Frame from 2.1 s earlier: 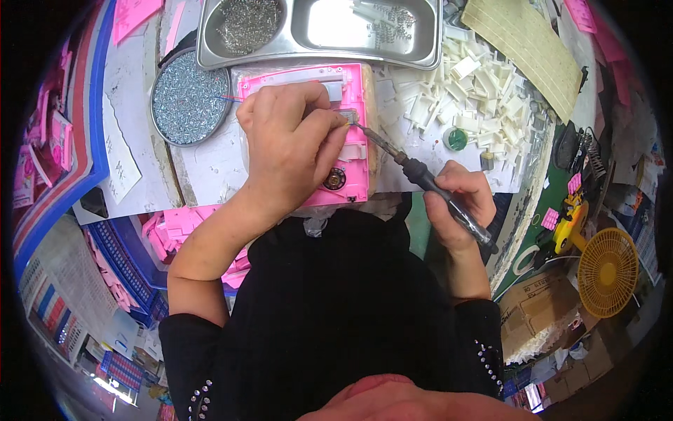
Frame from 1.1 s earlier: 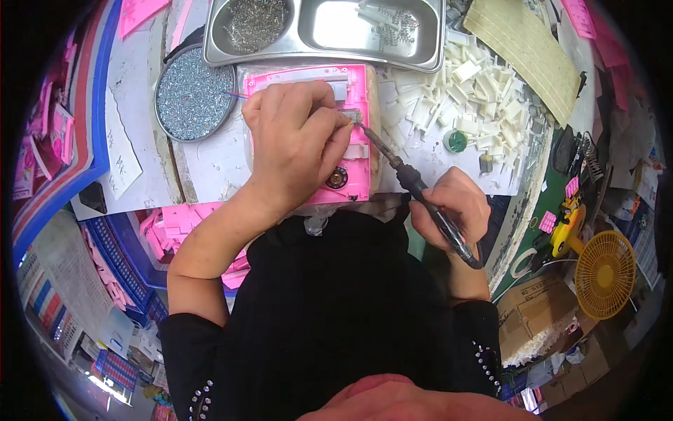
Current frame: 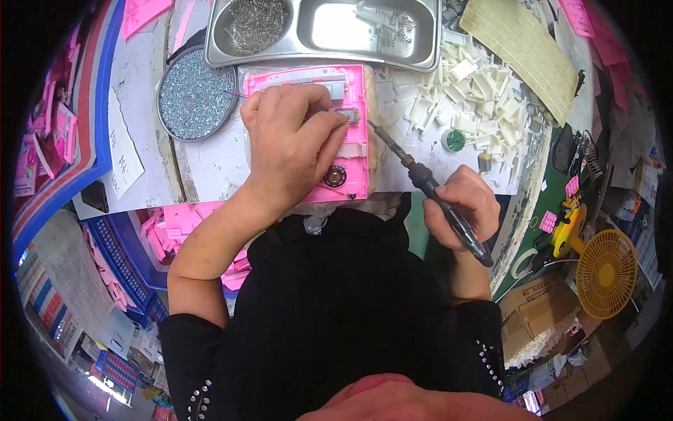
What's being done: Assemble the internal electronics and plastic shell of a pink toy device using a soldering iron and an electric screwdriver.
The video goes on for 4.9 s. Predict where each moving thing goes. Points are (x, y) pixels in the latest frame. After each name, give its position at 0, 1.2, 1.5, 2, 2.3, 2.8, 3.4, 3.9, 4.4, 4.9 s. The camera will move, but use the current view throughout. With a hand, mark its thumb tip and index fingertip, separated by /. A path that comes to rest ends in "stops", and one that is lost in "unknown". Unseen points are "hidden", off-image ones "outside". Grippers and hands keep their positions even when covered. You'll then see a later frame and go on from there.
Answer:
black soldering iron: (426, 181) (432, 176) (433, 168) (421, 169) (417, 169) (420, 168) (418, 167) (414, 168) (422, 176) (433, 171)
left hand: (338, 128)/(339, 118) (335, 131)/(341, 118) (327, 118)/(337, 104) (342, 121)/(345, 114) stops
right hand: (422, 197)/(442, 187) (430, 191)/(450, 181) (432, 183)/(452, 173) (420, 183)/(438, 174) (416, 185)/(434, 173) (417, 184)/(436, 174) (420, 183)/(437, 174) (412, 182)/(429, 174) (419, 189)/(432, 190) (428, 187)/(444, 184)

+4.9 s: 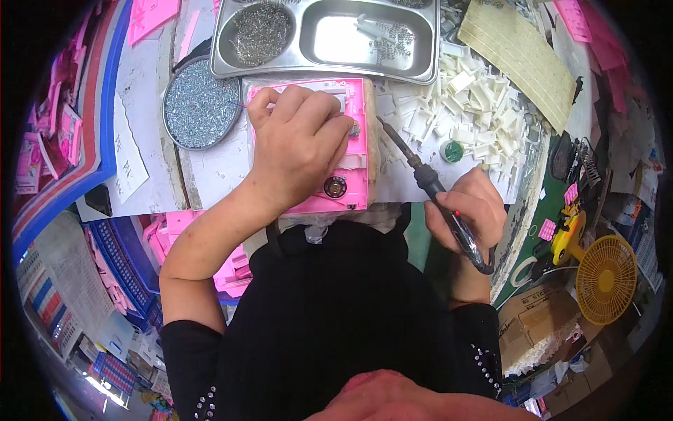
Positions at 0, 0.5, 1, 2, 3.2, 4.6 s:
black soldering iron: (430, 182) (432, 179) (446, 172) (314, 69) (324, 69) (416, 143)
left hand: (342, 131)/(348, 124) (340, 132)/(348, 122) (276, 125)/(268, 74) (301, 122)/(302, 112) (304, 128)/(297, 122) (304, 129)/(295, 124)
right hand: (426, 198)/(441, 194) (428, 195)/(445, 192) (440, 187)/(459, 184) (305, 112)/(295, 60) (316, 118)/(308, 70) (392, 163)/(416, 141)

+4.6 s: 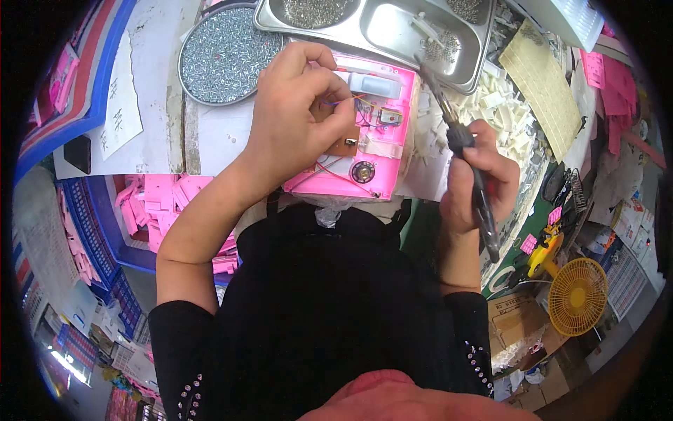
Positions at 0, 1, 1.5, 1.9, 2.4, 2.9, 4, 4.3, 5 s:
black soldering iron: (463, 147) (444, 165) (422, 162) (421, 160) (422, 158) (430, 159) (388, 68) (379, 63) (443, 152)
right hand: (435, 160)/(465, 147) (429, 172)/(453, 157) (411, 168)/(423, 155) (408, 165)/(422, 153) (408, 162)/(417, 155) (418, 165)/(429, 153) (379, 97)/(373, 54) (383, 98)/(358, 55) (440, 159)/(447, 138)

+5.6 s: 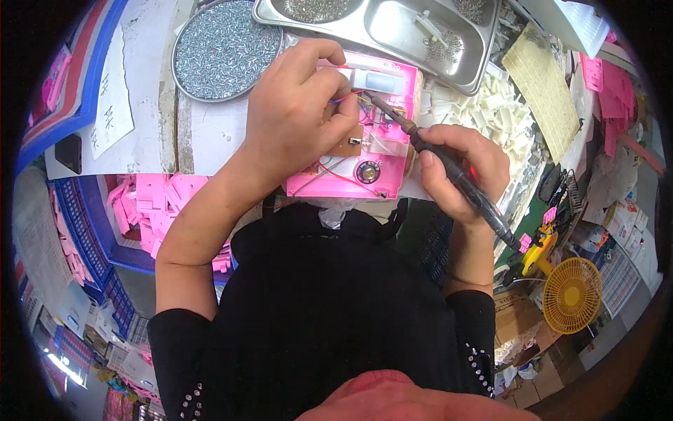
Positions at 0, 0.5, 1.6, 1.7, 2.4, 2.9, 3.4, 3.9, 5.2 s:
black soldering iron: (429, 146) (428, 145) (428, 144) (429, 145) (476, 172) (489, 175) (422, 113) (417, 110) (439, 213)
left hand: (344, 97)/(338, 90) (345, 98)/(336, 93) (346, 95)/(339, 89) (346, 95)/(339, 89) (346, 93)/(336, 88) (354, 119)/(360, 100) (372, 133)/(370, 126) (365, 136)/(366, 128) (360, 158)/(365, 150)
right hand: (422, 152)/(427, 133) (421, 152)/(427, 133) (422, 152)/(429, 133) (423, 152)/(429, 133) (470, 179)/(482, 161) (480, 180)/(495, 163) (400, 138)/(427, 100) (395, 134)/(422, 98) (418, 209)/(424, 197)

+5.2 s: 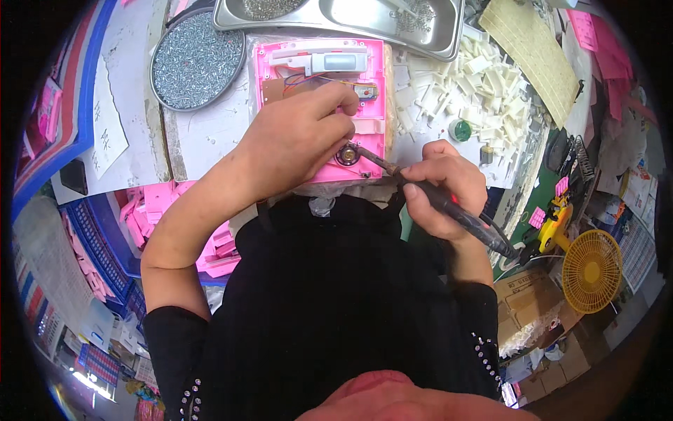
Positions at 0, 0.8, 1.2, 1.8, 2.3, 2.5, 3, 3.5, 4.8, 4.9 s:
black soldering iron: (421, 186) (451, 186) (431, 188) (423, 189) (557, 218) (585, 264) (590, 191) stops
left hand: (340, 141)/(343, 132) (340, 141)/(353, 131) (336, 145)/(348, 137) (337, 145)/(349, 136) (334, 144)/(340, 134) (328, 140)/(340, 132) (330, 143)/(348, 127) (316, 141)/(342, 122) stops
right hand: (406, 187)/(409, 173) (440, 186)/(447, 171) (420, 191)/(427, 179) (408, 189)/(412, 176) (553, 209)/(559, 209) (577, 246)/(576, 250) (586, 189)/(580, 185) (406, 147)/(409, 135) (352, 162)/(356, 145) (350, 162)/(354, 148)

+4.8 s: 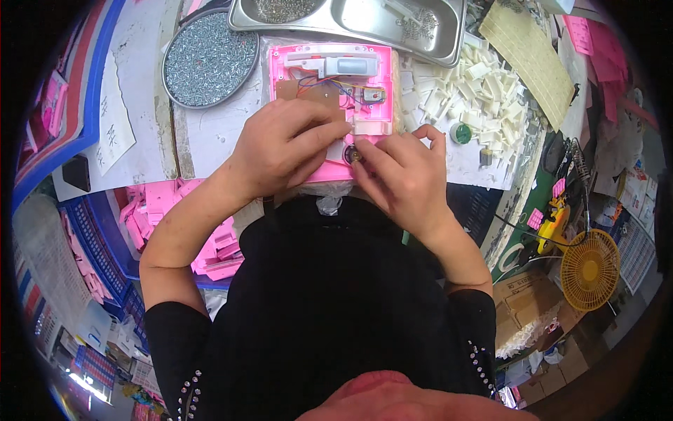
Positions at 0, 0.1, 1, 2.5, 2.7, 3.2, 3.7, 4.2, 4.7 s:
left hand: (320, 144)/(351, 127) (321, 146)/(352, 129) (315, 168)/(347, 143) (352, 124)/(370, 98) (354, 121)/(376, 93) (353, 124)/(376, 95) (347, 130)/(363, 106) (338, 124)/(358, 97) (331, 132)/(347, 100)
right hand: (359, 163)/(364, 146) (357, 163)/(362, 149) (378, 96)/(396, 101) (389, 104)/(394, 103) (395, 113)/(396, 103) (392, 118)/(388, 101) (388, 94)/(391, 92) (378, 99)/(391, 96) (557, 35)/(556, 35)

